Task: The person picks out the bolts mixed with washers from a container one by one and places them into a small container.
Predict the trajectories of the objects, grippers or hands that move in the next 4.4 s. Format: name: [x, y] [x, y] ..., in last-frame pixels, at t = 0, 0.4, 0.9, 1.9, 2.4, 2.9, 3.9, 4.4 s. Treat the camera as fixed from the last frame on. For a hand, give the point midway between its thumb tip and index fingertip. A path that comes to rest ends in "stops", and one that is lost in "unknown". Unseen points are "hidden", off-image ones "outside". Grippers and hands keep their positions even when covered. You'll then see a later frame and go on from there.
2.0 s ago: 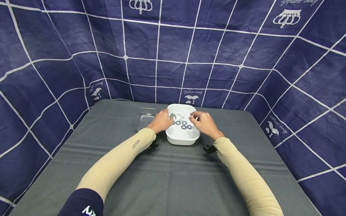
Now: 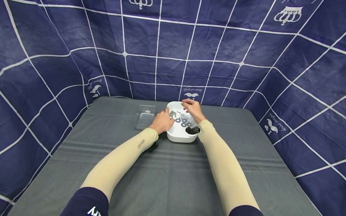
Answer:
right hand: [180, 102] [178, 106] [177, 107] [177, 112] [178, 113] [178, 114] stops

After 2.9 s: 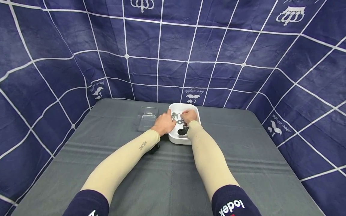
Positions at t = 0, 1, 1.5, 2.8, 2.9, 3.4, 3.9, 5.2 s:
small silver bolt: hidden hidden hidden [181, 112] [181, 111] [181, 106] [179, 102] [166, 102]
left hand: [169, 116] [169, 117] [169, 117] [170, 117] [170, 117] [170, 118] [169, 113] [146, 111]
right hand: [180, 115] [181, 117] [182, 117] [182, 114] [182, 113] [183, 108] [180, 104] [166, 103]

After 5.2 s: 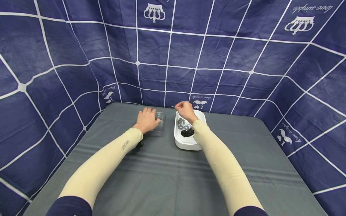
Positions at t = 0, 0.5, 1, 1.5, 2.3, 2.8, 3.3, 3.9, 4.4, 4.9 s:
small silver bolt: [174, 107] [168, 107] [165, 108] [165, 108] [161, 112] [157, 113] [156, 116] [160, 123] stops
left hand: [154, 115] [150, 116] [147, 116] stops
right hand: [174, 108] [168, 109] [165, 109] [164, 110] [161, 113] [157, 114] [156, 116] [158, 115] [165, 113] [172, 112]

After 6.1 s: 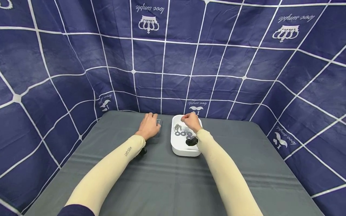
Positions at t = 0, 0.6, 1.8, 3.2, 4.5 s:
left hand: [155, 119] [164, 119] [175, 122] [173, 125] [173, 125]
right hand: [180, 120] [182, 120] [185, 121] [182, 126] [179, 130]

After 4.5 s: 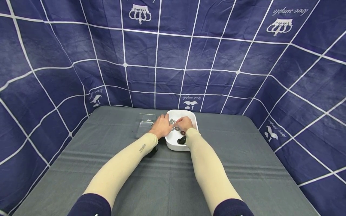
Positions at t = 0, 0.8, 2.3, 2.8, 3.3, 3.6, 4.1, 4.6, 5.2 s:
small silver bolt: hidden hidden [175, 120] [173, 115] [168, 111] [163, 111] [155, 111] [150, 113] [147, 114]
left hand: [167, 120] [167, 120] [166, 121] [164, 117] [155, 114] [149, 114] [142, 115] [137, 117] [135, 119]
right hand: [173, 125] [176, 125] [176, 123] [176, 119] [169, 114] [164, 113] [157, 113] [152, 115] [149, 116]

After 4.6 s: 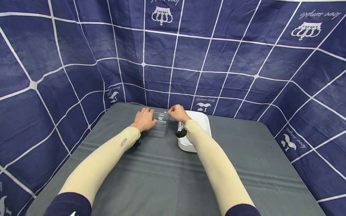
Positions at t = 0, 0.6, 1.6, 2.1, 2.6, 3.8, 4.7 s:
small silver bolt: [166, 112] [163, 113] [159, 119] [156, 130] stops
left hand: [152, 115] [150, 118] [150, 118] [150, 118] [150, 118] [152, 116] [165, 113]
right hand: [167, 115] [164, 115] [159, 120] [159, 121] [160, 120] [174, 117] [185, 118]

